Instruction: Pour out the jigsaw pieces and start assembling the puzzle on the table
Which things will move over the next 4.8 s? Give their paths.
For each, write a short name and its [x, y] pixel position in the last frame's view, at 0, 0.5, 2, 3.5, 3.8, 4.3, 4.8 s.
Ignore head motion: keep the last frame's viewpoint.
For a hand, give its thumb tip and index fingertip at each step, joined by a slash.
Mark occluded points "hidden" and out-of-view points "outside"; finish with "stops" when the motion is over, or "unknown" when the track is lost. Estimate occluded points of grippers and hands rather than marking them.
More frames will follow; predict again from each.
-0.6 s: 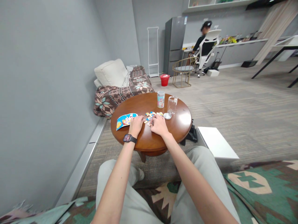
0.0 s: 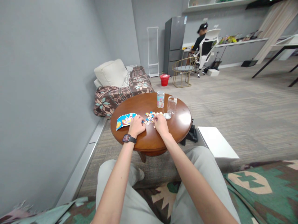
left hand: [143, 123]/[145, 122] [146, 121]/[146, 122] [145, 120]/[148, 120] [147, 123]/[148, 125] stops
right hand: [156, 119]/[153, 120] [155, 120]/[154, 120] [151, 119]/[149, 118] [160, 122]/[156, 119] [162, 119]/[158, 118] [160, 121]/[159, 122] [164, 120]/[162, 122]

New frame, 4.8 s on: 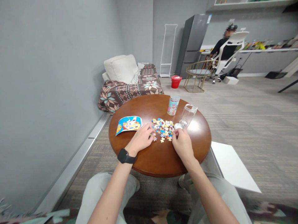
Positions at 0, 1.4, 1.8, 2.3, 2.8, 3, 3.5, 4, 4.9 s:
left hand: [154, 134]/[155, 135] [153, 132]/[154, 133] [159, 138]/[160, 137] [161, 142]/[161, 141] [160, 141]/[159, 143] [158, 139]/[158, 141] [157, 137]/[158, 138] [157, 135]/[160, 130] [157, 134]/[159, 130]
right hand: [175, 132]/[172, 134] [169, 136]/[165, 136] [171, 138]/[164, 138] [169, 135]/[166, 135] [169, 133]/[167, 132] [166, 135]/[165, 134] [170, 134]/[164, 136] [173, 142]/[175, 140] [175, 132]/[169, 129]

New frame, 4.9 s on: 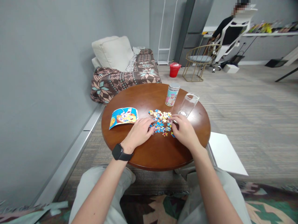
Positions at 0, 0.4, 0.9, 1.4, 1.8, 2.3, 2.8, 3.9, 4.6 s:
left hand: [154, 127]/[156, 123] [154, 128]/[156, 125] [154, 128]/[156, 125] [155, 129]/[157, 125] [155, 129]/[158, 126] [155, 130]/[158, 127] [155, 130]/[158, 127] [158, 132]/[161, 128] [159, 134]/[162, 131]
right hand: [173, 124]/[167, 122] [168, 125]/[162, 122] [170, 123]/[164, 119] [168, 124]/[165, 121] [167, 125]/[164, 124] [167, 124]/[165, 126] [166, 125]/[165, 126] stops

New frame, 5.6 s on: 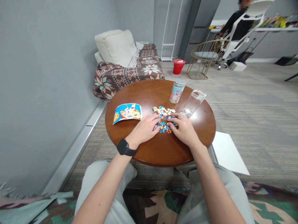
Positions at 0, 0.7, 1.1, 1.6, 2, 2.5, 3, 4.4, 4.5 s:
left hand: [159, 127]/[163, 121] [159, 127]/[163, 121] [160, 127]/[163, 121] [157, 125]/[160, 120] [159, 116]/[161, 115] [149, 113]/[151, 113] [152, 114]/[155, 113] stops

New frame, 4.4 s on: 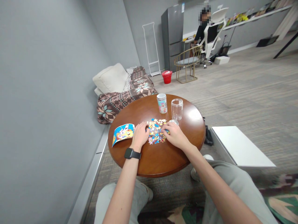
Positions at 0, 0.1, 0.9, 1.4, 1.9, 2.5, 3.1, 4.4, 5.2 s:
left hand: [147, 129]/[150, 125] [147, 129]/[150, 125] [148, 129]/[150, 126] [146, 126]/[148, 127] [151, 129]/[154, 126] [147, 125]/[149, 127] [152, 127]/[154, 130] [149, 127]/[150, 126] [151, 126]/[153, 126]
right hand: [163, 130]/[161, 133] [163, 130]/[161, 133] [163, 130]/[162, 133] [163, 130]/[162, 132] [163, 130]/[161, 132] [163, 129]/[162, 132] [164, 130]/[161, 132] [163, 130]/[162, 132] [159, 134]/[156, 133]

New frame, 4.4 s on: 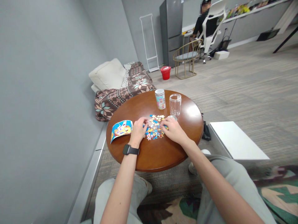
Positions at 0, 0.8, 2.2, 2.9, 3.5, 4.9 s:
left hand: [147, 124]/[148, 122] [149, 123]/[151, 122] [151, 126]/[154, 127] [152, 125]/[156, 126] [152, 125]/[154, 128] [159, 126]/[156, 127]
right hand: [161, 126]/[160, 128] [158, 130]/[154, 129] [161, 126]/[156, 129] [163, 125]/[157, 127] [160, 126]/[155, 128] [161, 125]/[164, 115]

